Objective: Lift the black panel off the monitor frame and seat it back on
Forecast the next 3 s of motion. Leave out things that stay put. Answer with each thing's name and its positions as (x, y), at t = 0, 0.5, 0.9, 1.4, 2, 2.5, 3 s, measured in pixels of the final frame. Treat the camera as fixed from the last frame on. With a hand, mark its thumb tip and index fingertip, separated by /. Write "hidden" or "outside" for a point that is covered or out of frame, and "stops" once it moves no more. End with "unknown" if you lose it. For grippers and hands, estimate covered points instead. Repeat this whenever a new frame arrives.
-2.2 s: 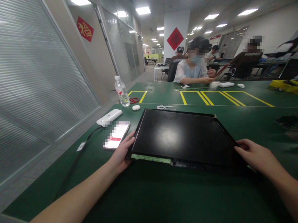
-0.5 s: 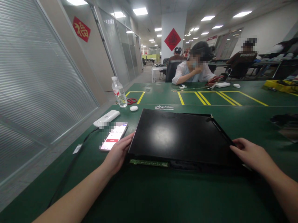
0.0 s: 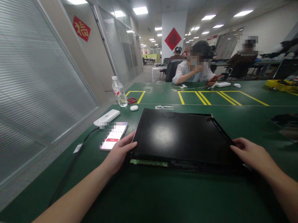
black display panel: (180, 136) (180, 135) (180, 135) (180, 135) (181, 133) (184, 130) (194, 129)
right hand: (230, 145)/(231, 144) (229, 144)/(231, 144) (229, 145)/(231, 144) (229, 145)/(232, 145) (230, 141)/(232, 138) (237, 138)/(234, 138) (272, 131)/(255, 129)

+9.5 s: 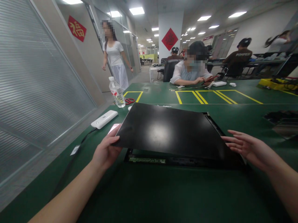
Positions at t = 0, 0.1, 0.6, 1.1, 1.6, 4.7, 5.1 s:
black display panel: (170, 130) (169, 129) (172, 130) (173, 131) (175, 132) stops
left hand: (122, 136)/(125, 125) (122, 135)/(125, 125) (124, 136)/(127, 125) (127, 138)/(131, 125) (131, 139)/(133, 126) (136, 140)/(139, 132) (135, 139)/(138, 130)
right hand: (231, 139)/(227, 131) (231, 139)/(227, 132) (230, 139)/(228, 134) (231, 137)/(231, 134) (231, 137)/(233, 134) unknown

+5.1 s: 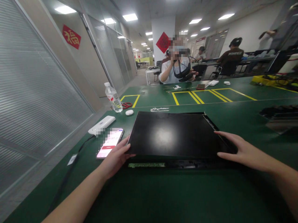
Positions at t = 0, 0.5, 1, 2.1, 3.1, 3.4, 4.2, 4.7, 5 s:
black display panel: (175, 133) (175, 133) (177, 133) (175, 125) (177, 129) (174, 131) (176, 135) stops
left hand: (133, 144)/(136, 134) (133, 144)/(136, 136) (132, 144)/(134, 133) (134, 144)/(134, 130) (136, 152)/(134, 144) (134, 148)/(135, 139) (137, 148)/(138, 140) stops
right hand: (219, 151)/(214, 133) (220, 155)/(215, 133) (225, 140)/(222, 130) (229, 134)/(232, 125) (227, 138)/(228, 125) (230, 131)/(225, 123) (232, 128)/(224, 125) (227, 131)/(220, 130) (225, 131)/(219, 133)

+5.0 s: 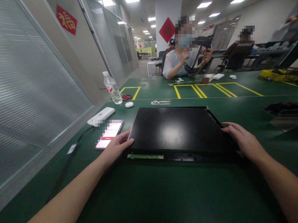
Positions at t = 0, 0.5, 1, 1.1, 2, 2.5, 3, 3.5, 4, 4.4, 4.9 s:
left hand: (137, 139)/(138, 133) (137, 139)/(138, 133) (136, 139)/(138, 132) (137, 140)/(139, 132) (135, 139)/(136, 130) (134, 140)/(135, 133) (134, 141)/(135, 133) (134, 142)/(135, 134) (134, 142)/(136, 133) (135, 142)/(136, 133) (142, 169)/(145, 139)
right hand: (228, 126)/(221, 128) (230, 126)/(228, 127) (220, 130)/(221, 133) (218, 131)/(220, 134) (222, 133)/(225, 135) (223, 132)/(226, 136) (222, 132)/(225, 136) (223, 132)/(226, 136) (222, 132)/(226, 136) (223, 133)/(226, 136) (214, 137)/(209, 128)

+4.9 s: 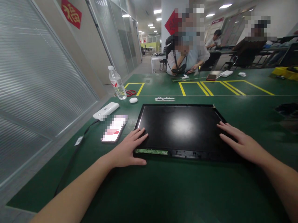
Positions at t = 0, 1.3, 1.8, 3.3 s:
left hand: (146, 164)/(149, 134) (137, 136)/(137, 126) (135, 135)/(138, 125) (136, 128)/(140, 123)
right hand: (221, 135)/(215, 126) (227, 132)/(225, 128) (231, 132)/(230, 131) (230, 133)/(227, 131)

